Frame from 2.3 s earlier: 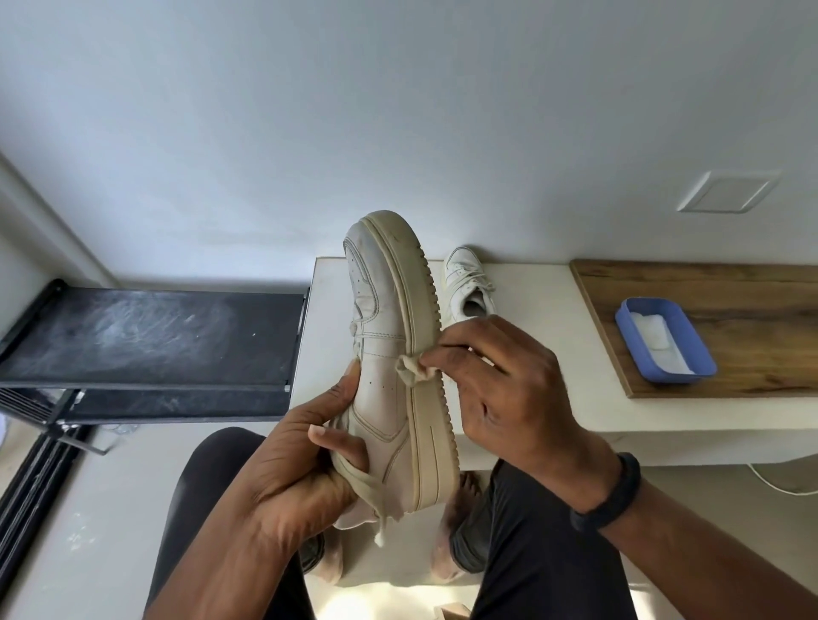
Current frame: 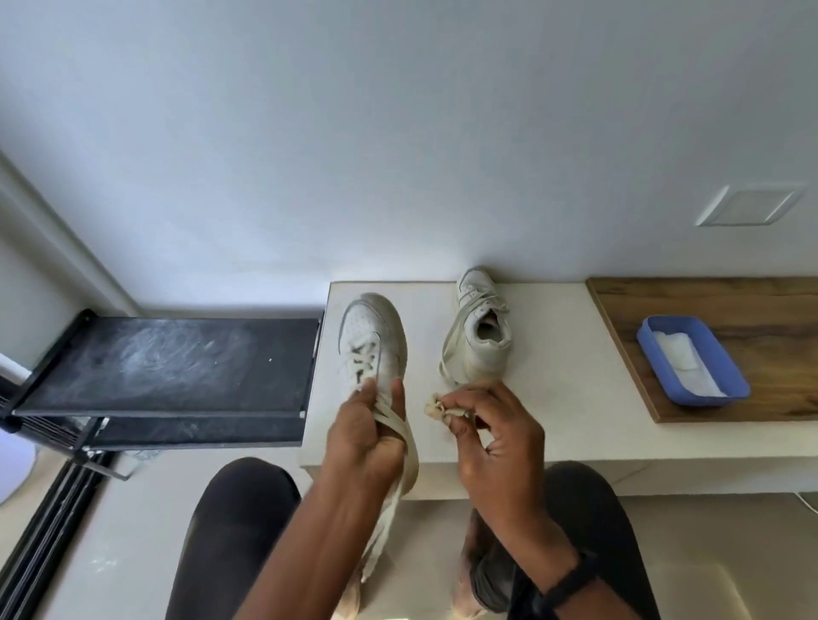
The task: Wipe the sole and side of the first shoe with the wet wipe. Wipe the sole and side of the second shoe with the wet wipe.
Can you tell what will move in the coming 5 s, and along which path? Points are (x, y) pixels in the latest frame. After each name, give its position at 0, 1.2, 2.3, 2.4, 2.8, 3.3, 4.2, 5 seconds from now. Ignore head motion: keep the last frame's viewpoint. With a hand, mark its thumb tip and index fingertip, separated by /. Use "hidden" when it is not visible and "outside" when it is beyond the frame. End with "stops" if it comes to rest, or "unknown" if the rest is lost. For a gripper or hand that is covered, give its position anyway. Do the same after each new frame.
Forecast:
white sneaker: (376, 377) (394, 307) (385, 309) stops
white sneaker: (479, 329) (479, 329) (486, 313) (487, 312) (478, 277) (421, 326) (417, 385) (414, 386)
crumpled wet wipe: (441, 409) (446, 398) (458, 414) (456, 408) (470, 402) (514, 363) (447, 414) (439, 385)
left hand: (381, 377)/(390, 374) (398, 308)/(388, 301) (507, 352)/(492, 342) (505, 344)/(488, 336) (483, 294)/(479, 298) (424, 381)/(419, 384) (405, 471)/(422, 461) (403, 480)/(409, 478)
right hand: (450, 413)/(444, 401) (444, 414)/(444, 394) (454, 416)/(451, 403) (458, 417)/(457, 403) (467, 413)/(467, 401) (508, 373)/(514, 356) (467, 411)/(452, 404) (462, 376)/(449, 371)

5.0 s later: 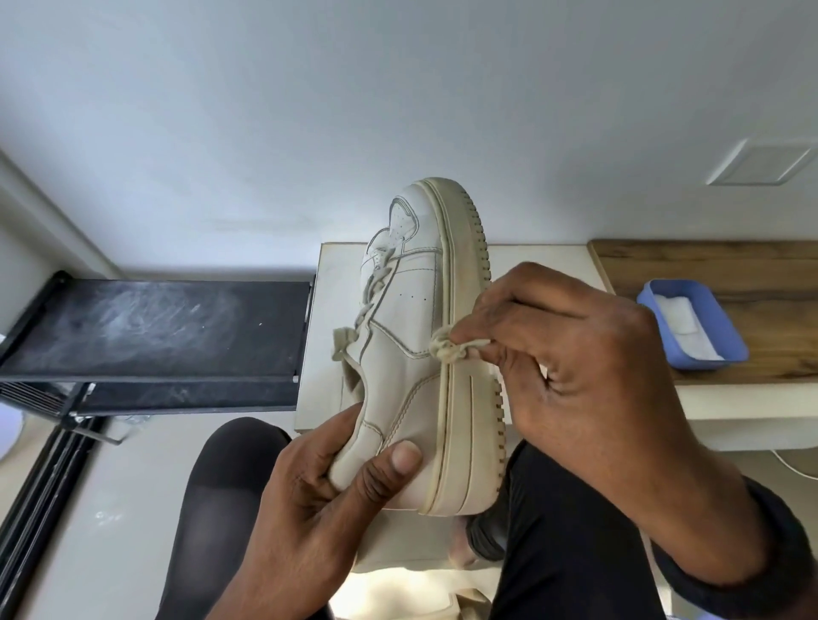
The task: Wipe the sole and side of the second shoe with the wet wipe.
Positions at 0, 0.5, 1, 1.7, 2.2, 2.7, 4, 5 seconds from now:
crumpled wet wipe: (447, 346) (452, 374) hidden hidden hidden hidden hidden hidden
left hand: (410, 448)/(415, 445) (436, 481)/(432, 443) unknown
right hand: (472, 337)/(459, 331) (495, 365)/(463, 362) unknown

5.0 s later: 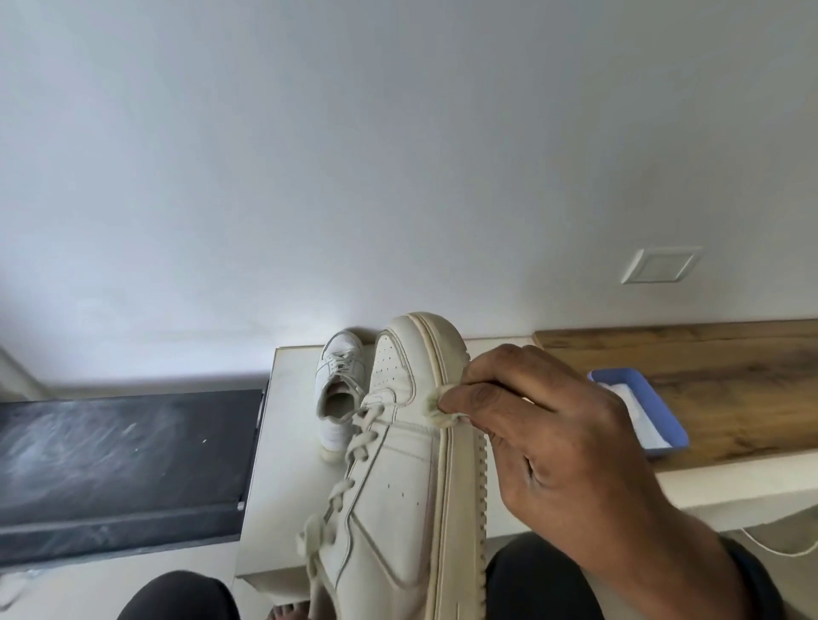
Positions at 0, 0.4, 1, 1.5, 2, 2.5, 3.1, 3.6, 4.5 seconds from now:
white sneaker: hidden hidden (404, 566) (410, 547) (382, 554) (376, 556) (393, 591) (370, 616) (374, 619)
crumpled wet wipe: hidden hidden (428, 509) (442, 491) (408, 499) (408, 471) (412, 440) (377, 515) (384, 516)

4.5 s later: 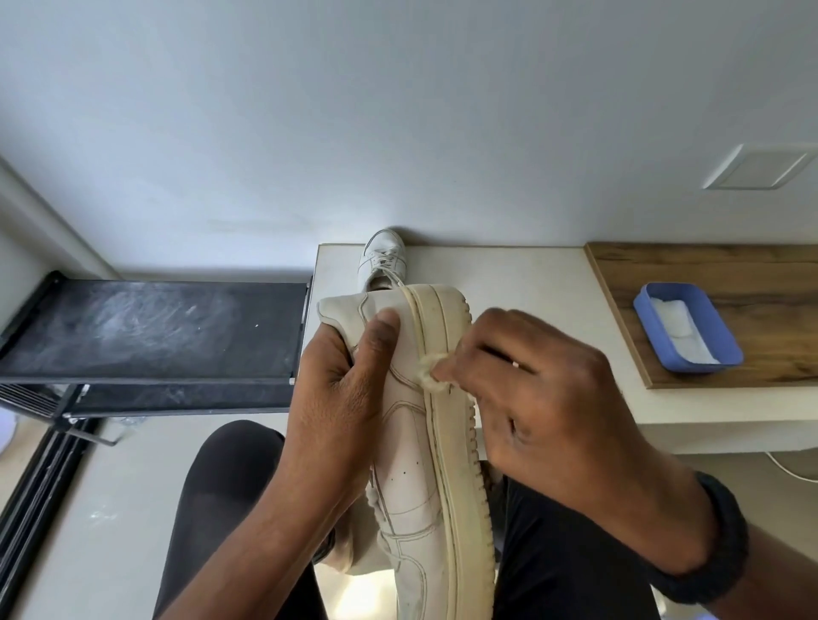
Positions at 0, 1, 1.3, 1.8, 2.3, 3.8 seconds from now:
white sneaker: (422, 454) (432, 417) (416, 412) (416, 412) (420, 407) (412, 388)
crumpled wet wipe: (433, 373) (446, 324) (428, 390) (430, 367) (438, 367) (447, 395)
left hand: (389, 304)/(398, 332) (396, 253)/(412, 276) (371, 250)/(391, 269) (374, 247)/(395, 270) (372, 247)/(394, 271) (345, 252)/(367, 261)
right hand: (459, 363)/(447, 360) (481, 326)/(455, 312) (457, 398)/(431, 385) (466, 359)/(435, 355) (466, 365)/(440, 355) (483, 391)/(444, 384)

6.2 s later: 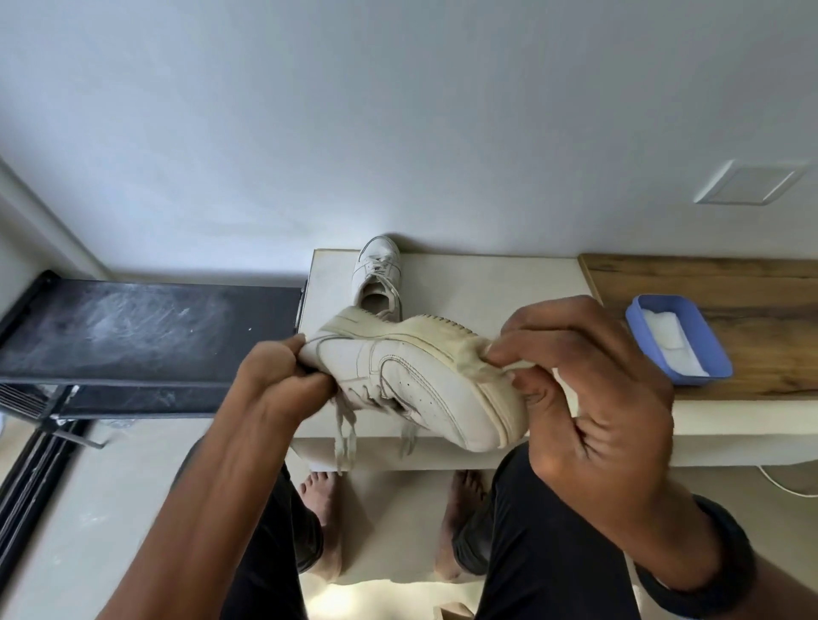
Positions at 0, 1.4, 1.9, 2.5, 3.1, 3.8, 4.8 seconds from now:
white sneaker: (409, 377) (405, 396) (398, 387) (397, 378) (416, 358) (418, 356) (411, 329)
crumpled wet wipe: (483, 364) (452, 336) (454, 339) (460, 322) (480, 276) (464, 286) (438, 303)
left hand: (319, 333)/(346, 331) (363, 346)/(376, 356) (355, 330)/(367, 362) (354, 329)/(373, 355) (400, 368)/(399, 361) (390, 363)/(400, 358) (384, 313)/(410, 322)
right hand: (514, 345)/(492, 347) (457, 332)/(438, 325) (473, 330)/(444, 331) (470, 311)/(450, 308) (499, 274)/(483, 265) (497, 282)/(483, 274) (467, 305)/(455, 293)

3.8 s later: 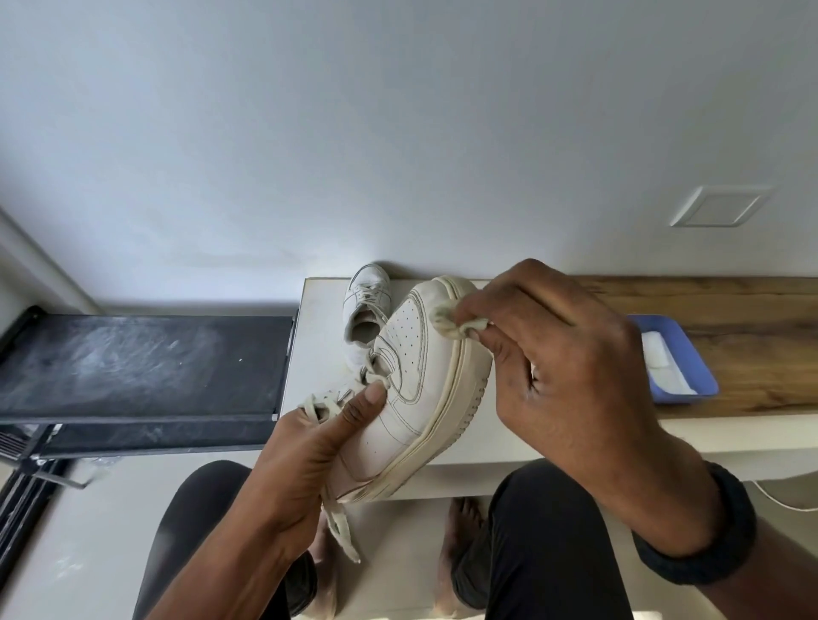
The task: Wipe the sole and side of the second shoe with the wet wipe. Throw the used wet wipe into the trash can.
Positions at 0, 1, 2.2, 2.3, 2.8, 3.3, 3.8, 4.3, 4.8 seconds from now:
white sneaker: (409, 390) (401, 363) (456, 310) (458, 312) (470, 301) (481, 305) hidden hidden hidden
crumpled wet wipe: (451, 321) (427, 337) (485, 332) (485, 335) (500, 317) (543, 310) outside outside outside
left hand: (381, 397)/(391, 390) (374, 347)/(400, 354) (470, 317)/(461, 308) (469, 319)/(463, 308) (496, 311)/(485, 308) (542, 315)/(543, 311) outside outside outside
right hand: (483, 317)/(469, 309) (455, 339)/(442, 327) (479, 332)/(481, 323) (479, 333)/(481, 324) (499, 314)/(500, 309) (548, 319)/(549, 309) outside outside outside

